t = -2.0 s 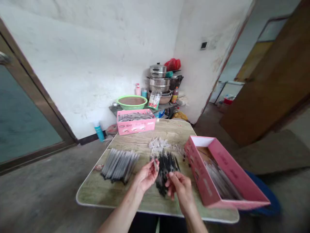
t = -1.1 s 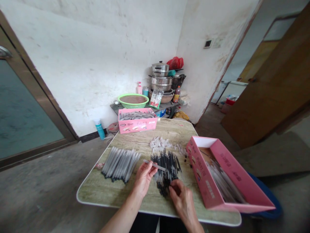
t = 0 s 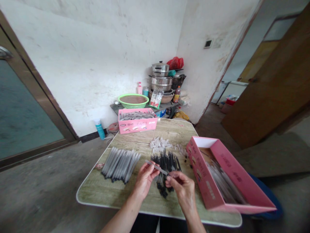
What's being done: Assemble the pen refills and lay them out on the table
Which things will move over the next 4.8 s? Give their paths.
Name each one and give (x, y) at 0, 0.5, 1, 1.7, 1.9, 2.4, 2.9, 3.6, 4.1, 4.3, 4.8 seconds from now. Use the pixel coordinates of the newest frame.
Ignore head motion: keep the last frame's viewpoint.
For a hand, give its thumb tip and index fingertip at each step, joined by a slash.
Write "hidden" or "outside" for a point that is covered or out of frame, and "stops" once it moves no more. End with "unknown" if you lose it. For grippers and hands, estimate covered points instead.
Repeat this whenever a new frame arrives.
translucent pen barrel: (157, 168) (158, 169) (157, 168) (158, 168) (158, 168) (158, 168) (158, 168) (152, 168) (154, 173) (154, 174) (164, 171)
small clear pen cap: hidden hidden hidden hidden hidden hidden hidden hidden hidden (176, 149) (172, 160)
left hand: (153, 166)/(154, 164) (154, 166)/(155, 164) (154, 166)/(154, 164) (154, 166)/(154, 164) (153, 166)/(154, 164) (153, 166)/(154, 164) (154, 166)/(154, 165) (150, 163)/(153, 161) (155, 167)/(159, 166) (156, 167)/(160, 168) (162, 173)/(167, 175)
right hand: (168, 177)/(169, 177) (169, 178)/(169, 176) (170, 175)/(168, 175) (170, 173)/(170, 179) (172, 172)/(168, 177) (170, 173)/(169, 180) (171, 172)/(169, 181) (180, 158)/(178, 160) (178, 151)/(180, 149) (174, 150)/(175, 152) (174, 159)/(174, 165)

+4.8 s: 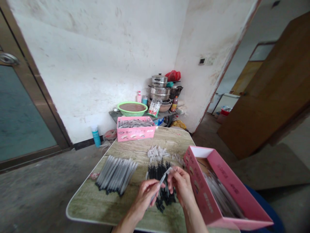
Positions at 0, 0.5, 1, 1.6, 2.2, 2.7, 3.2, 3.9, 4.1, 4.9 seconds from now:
translucent pen barrel: hidden hidden hidden hidden hidden hidden hidden (212, 170) (198, 175) (184, 175)
small clear pen cap: (170, 170) (168, 173) (170, 175) (163, 170) hidden hidden hidden hidden hidden hidden
left hand: (160, 183)/(165, 186) (160, 185)/(163, 192) (165, 187)/(164, 200) (156, 179)/(155, 189) (115, 169)/(115, 166) (142, 173)/(144, 167) (148, 178)/(152, 174) (156, 182)/(153, 180) (153, 181)/(152, 178) (158, 183)/(159, 188)
right hand: (172, 169)/(171, 175) (170, 172)/(167, 179) (171, 172)/(170, 187) (174, 173)/(168, 177) (182, 184)/(181, 194) (219, 176)/(217, 176) (214, 183)/(215, 190) (208, 181)/(209, 179) (193, 188)/(195, 189) (181, 181)/(181, 184)

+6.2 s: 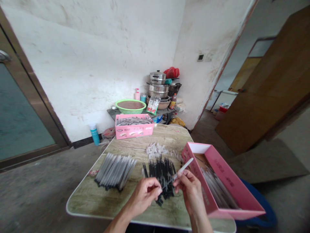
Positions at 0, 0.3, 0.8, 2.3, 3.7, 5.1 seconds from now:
translucent pen barrel: (184, 168) (177, 173) (163, 178) (148, 178) stops
left hand: (161, 189)/(160, 193) (164, 191)/(164, 185) (157, 177)/(159, 171) (146, 174)/(146, 165) (146, 175)/(145, 171) (146, 175)/(146, 172)
right hand: (179, 173)/(179, 177) (174, 175)/(175, 179) (163, 184)/(164, 190) (167, 192)/(165, 189) (160, 185)/(159, 189) (159, 186)/(159, 190)

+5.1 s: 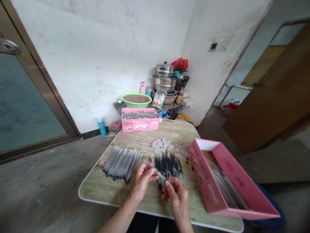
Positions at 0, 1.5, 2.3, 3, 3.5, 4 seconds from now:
translucent pen barrel: (155, 171) (156, 172) (176, 172) (176, 173) (168, 174) (163, 174)
small clear pen cap: hidden hidden hidden (154, 143) (154, 163) (154, 162)
left hand: (153, 169)/(152, 166) (155, 170)/(155, 167) (157, 144)/(156, 143) (155, 144)/(156, 140) (153, 161)/(154, 161) (152, 160)/(154, 157)
right hand: (166, 181)/(166, 184) (170, 178)/(163, 188) (184, 185)/(180, 192) (184, 186)/(182, 193) (180, 186)/(178, 192) (173, 189)/(171, 190)

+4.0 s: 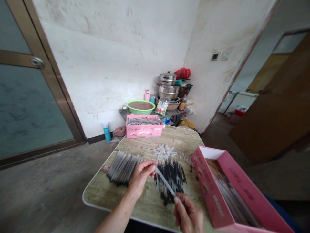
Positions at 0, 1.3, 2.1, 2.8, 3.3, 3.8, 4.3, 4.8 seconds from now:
translucent pen barrel: (166, 182) (162, 179) (125, 163) hidden hidden hidden hidden hidden
translucent pen barrel: hidden hidden hidden hidden hidden hidden (228, 170) (200, 169)
black pen refill: hidden hidden hidden hidden hidden hidden (159, 171) (174, 200)
left hand: (155, 166)/(157, 164) (162, 173)/(157, 162) (129, 163)/(129, 155) (148, 173)/(151, 165) (159, 178)/(161, 171) (159, 176)/(161, 169) (160, 173)/(162, 169) (178, 196)/(177, 199)
right hand: (175, 198)/(173, 199) (166, 196)/(162, 204) (182, 199)/(178, 200) (228, 192)/(227, 192) unknown

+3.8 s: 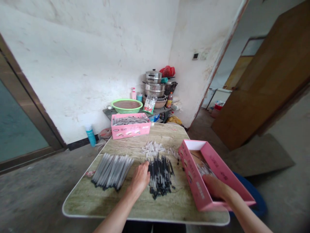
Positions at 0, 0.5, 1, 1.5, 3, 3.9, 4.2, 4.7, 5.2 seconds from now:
translucent pen barrel: hidden (207, 158) (183, 161) (176, 164) (148, 180) stops
black pen refill: hidden (147, 168) (161, 192) (162, 191) hidden hidden hidden hidden hidden
left hand: (148, 173)/(150, 166) (148, 170)/(151, 166) (165, 188)/(164, 191) (165, 187)/(164, 188) (148, 167)/(149, 165) (145, 166)/(145, 162) stops
right hand: (203, 182)/(204, 185) (204, 168)/(204, 170) (179, 166)/(179, 174) (173, 170)/(173, 179) unknown

